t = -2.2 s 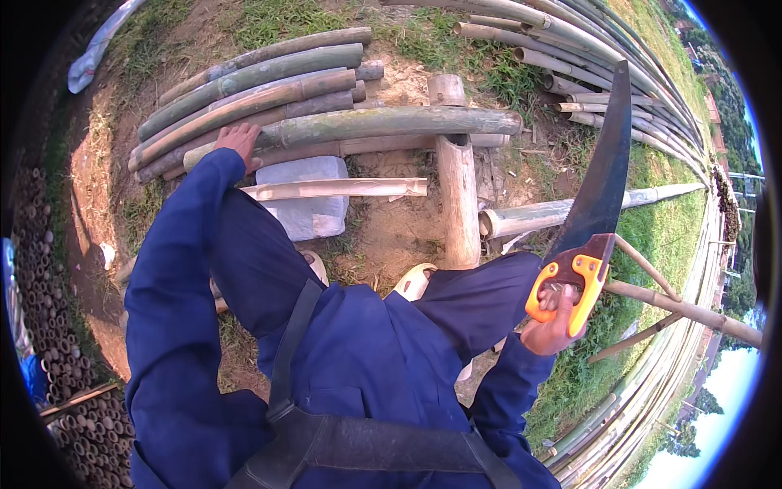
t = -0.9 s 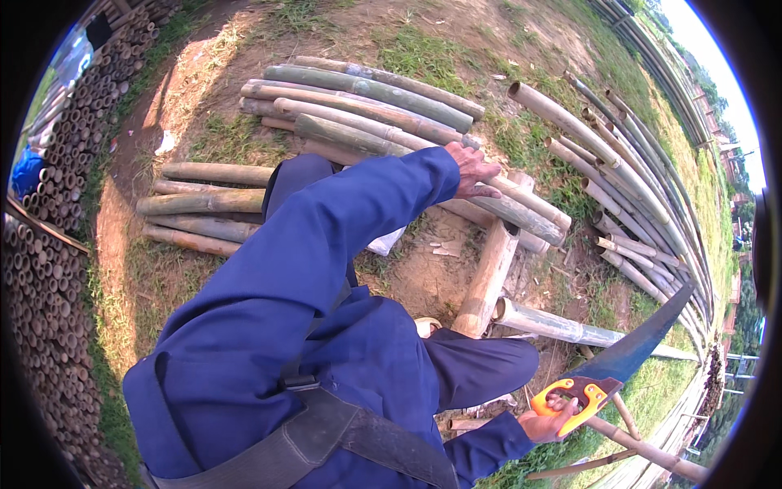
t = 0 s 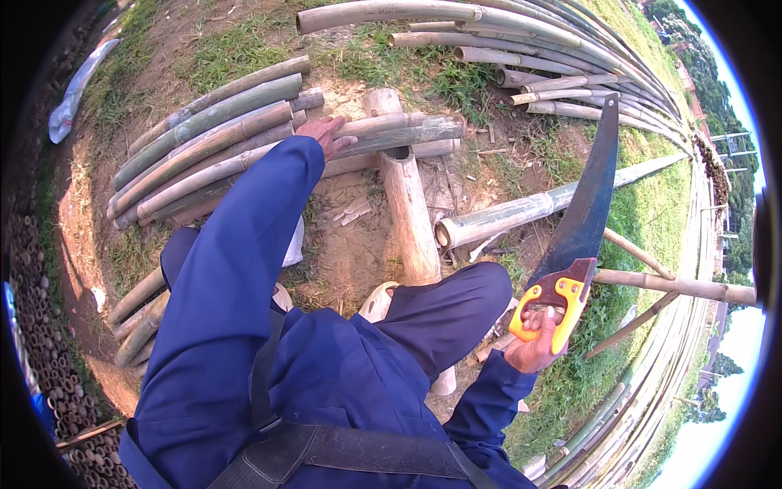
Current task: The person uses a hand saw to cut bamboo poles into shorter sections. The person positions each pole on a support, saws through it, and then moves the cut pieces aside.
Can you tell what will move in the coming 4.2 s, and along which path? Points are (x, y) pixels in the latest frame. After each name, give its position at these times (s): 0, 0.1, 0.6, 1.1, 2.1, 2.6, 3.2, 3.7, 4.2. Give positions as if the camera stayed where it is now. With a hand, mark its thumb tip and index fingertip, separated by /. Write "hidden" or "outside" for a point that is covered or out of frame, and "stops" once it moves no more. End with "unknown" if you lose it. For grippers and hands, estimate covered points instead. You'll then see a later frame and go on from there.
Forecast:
hand saw with orange handle: (580, 232) (579, 231) (563, 221) (546, 199) (514, 208) (540, 215) (575, 227) (592, 253) (602, 243)
thick green bamboo pole: (320, 149) (320, 149) (320, 149) (320, 149) (320, 149) (320, 149) (281, 160) (286, 127) (195, 103)
thin pale bamboo measuring stick: (266, 153) (270, 151) (266, 155) (257, 160) (240, 164) (222, 177) (265, 240) stops
left hand: (356, 141)/(339, 125) (356, 143)/(341, 126) (349, 161)/(341, 127) (328, 167)/(329, 138) (308, 156)/(301, 132) (268, 178)/(273, 150) (333, 170)/(336, 135) (296, 147)/(297, 105) (183, 182)/(169, 115)
right hand: (551, 311)/(549, 313) (549, 307)/(548, 311) (544, 302)/(544, 306) (537, 291)/(533, 296) (507, 308)/(518, 313) (523, 305)/(531, 308) (549, 311)/(549, 317) (559, 327)/(557, 332) (563, 310)/(558, 312)

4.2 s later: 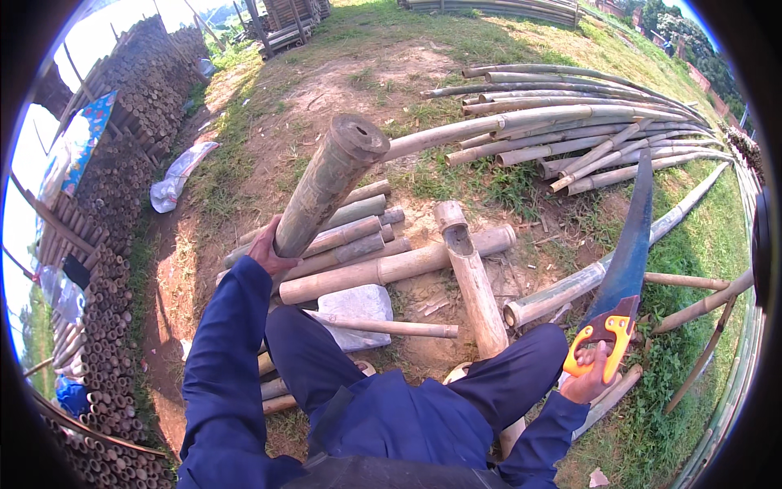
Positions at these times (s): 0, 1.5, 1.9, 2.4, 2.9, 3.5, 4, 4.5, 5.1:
hand saw with orange handle: (624, 275) (633, 275) (616, 263) (618, 265) (596, 261) (593, 252) (485, 272) (470, 262) (469, 268)
thick green bamboo pole: (308, 210) (364, 269) (354, 272) stops
thin pale bamboo measuring stick: (354, 324) (354, 324) (358, 323) (362, 311) (327, 299) (339, 257) (335, 261) stops
left hand: (301, 263)/(290, 214) (316, 260)/(325, 269) (375, 326)/(378, 315) (373, 313)/(379, 303) (356, 298)/(365, 290) (369, 264)/(372, 243) (379, 255)/(373, 245) (382, 260)/(372, 246) (390, 277)/(384, 255)
right hand: (605, 345)/(601, 348) (627, 343)/(619, 357) (616, 334)/(608, 346) (615, 336)/(607, 347) (602, 326)/(598, 333) (596, 322)/(593, 335) (507, 334)/(512, 336) (483, 315)/(488, 320) (484, 317)/(489, 320)

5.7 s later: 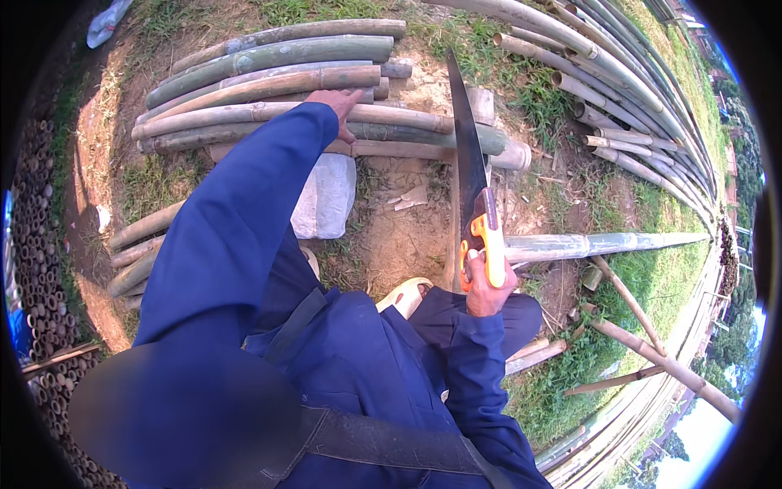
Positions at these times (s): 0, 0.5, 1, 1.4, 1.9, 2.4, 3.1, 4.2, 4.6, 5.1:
hand saw with orange handle: (473, 177) (468, 173) (465, 170) (461, 152) (463, 138) (458, 139) (453, 215) (454, 191) (457, 134) (458, 139)
thin pale bamboo measuring stick: (291, 111) (308, 109) (312, 107) (319, 107) (322, 105) (320, 107) (316, 106) (318, 104) (304, 114) (295, 143)
left hand: (349, 141)/(359, 97) (417, 143)/(404, 110) (423, 137)/(403, 111) (406, 146)/(398, 112) (409, 146)/(402, 111) (407, 146)/(401, 115) (404, 145)/(396, 112) (405, 148)/(396, 113) (406, 148)/(398, 107) (366, 175)/(370, 153)
right hand: (472, 252)/(478, 258) (459, 254)/(462, 252) (455, 249)/(461, 236) (441, 240)/(446, 236) (442, 218)/(445, 223) (441, 221)/(444, 223) (441, 302)/(446, 288) (444, 276)/(446, 268) (445, 204)/(446, 203) (444, 208)/(446, 210)

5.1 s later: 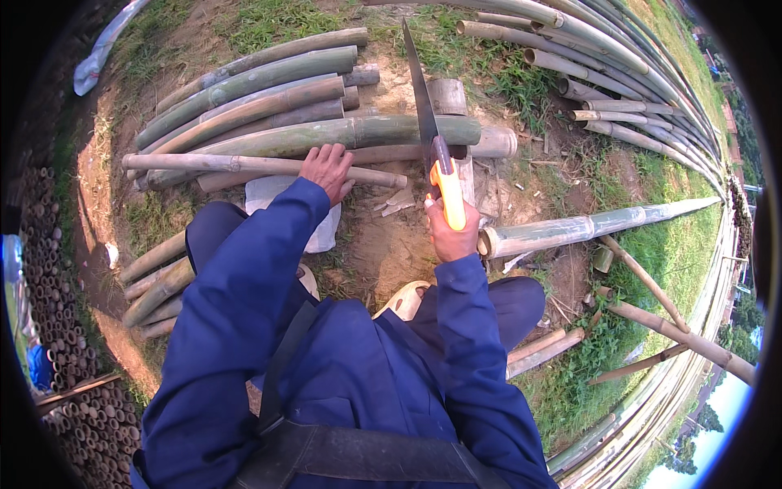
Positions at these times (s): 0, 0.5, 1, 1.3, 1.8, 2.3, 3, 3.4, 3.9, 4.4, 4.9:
hand saw with orange handle: (430, 131) (428, 128) (426, 126) (426, 133) (429, 137) (427, 143) (434, 216) (432, 196) (431, 165) (429, 162) (426, 138)
thin pale bamboo measuring stick: (266, 165) (277, 188) (281, 201) stops
left hand: (350, 184)/(350, 161) (345, 185)/(336, 169) (394, 112)/(379, 115) (389, 112)/(379, 118) stops
right hand: (427, 204)/(430, 206) (425, 201)/(431, 208) (421, 200)/(429, 193) (421, 224)/(428, 219) (423, 228)/(429, 221) (423, 233)/(428, 229) (428, 318)/(440, 292) (428, 298)/(436, 281) (423, 261)/(429, 247) (423, 261)/(428, 250) (422, 226)/(427, 222)

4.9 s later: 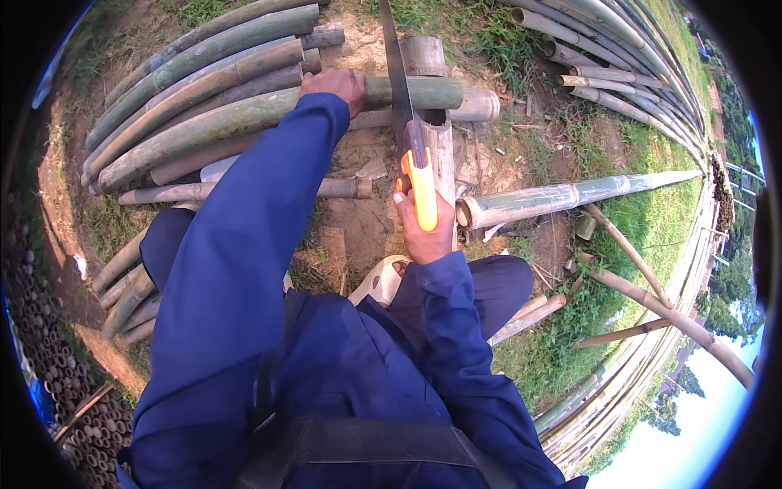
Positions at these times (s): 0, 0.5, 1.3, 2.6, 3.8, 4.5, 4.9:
hand saw with orange handle: (402, 108) (406, 116) (412, 200) (410, 195) (414, 194) (401, 139) (409, 157)
right hand: (400, 207)/(405, 201) (402, 214)/(407, 212) (415, 314)/(425, 287) (407, 295)/(413, 283) (413, 292)/(418, 279) (397, 234)/(402, 237) (412, 255)/(417, 253)

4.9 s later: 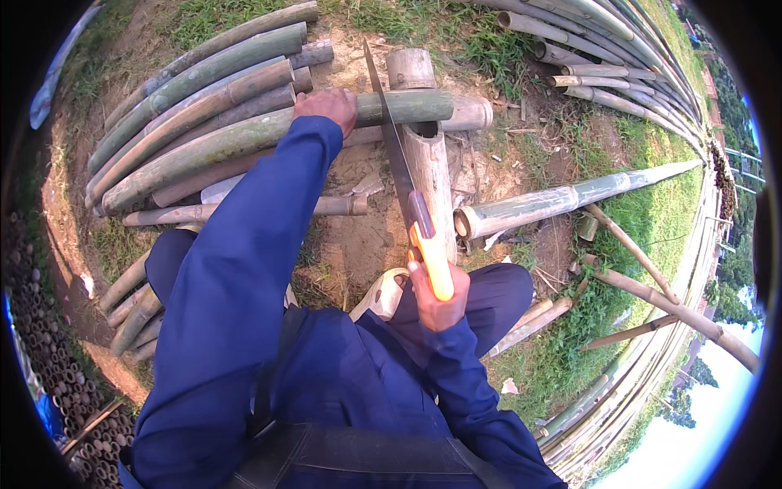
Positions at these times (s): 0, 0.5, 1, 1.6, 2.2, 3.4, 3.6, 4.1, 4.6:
hand saw with orange handle: (402, 169) (400, 165) (400, 171) (395, 141) (408, 217) (401, 188) (395, 135) stops
left hand: (346, 98)/(337, 103) (347, 94)/(337, 106) (345, 98)/(334, 106) (339, 136)/(336, 101) stops
right hand: (410, 267)/(415, 264) (408, 258)/(414, 254) (408, 267)/(412, 259) (397, 221)/(403, 224) (415, 319)/(421, 300) (409, 282)/(412, 275) (391, 224)/(397, 226) (391, 221)/(397, 224) (395, 219)/(401, 221)

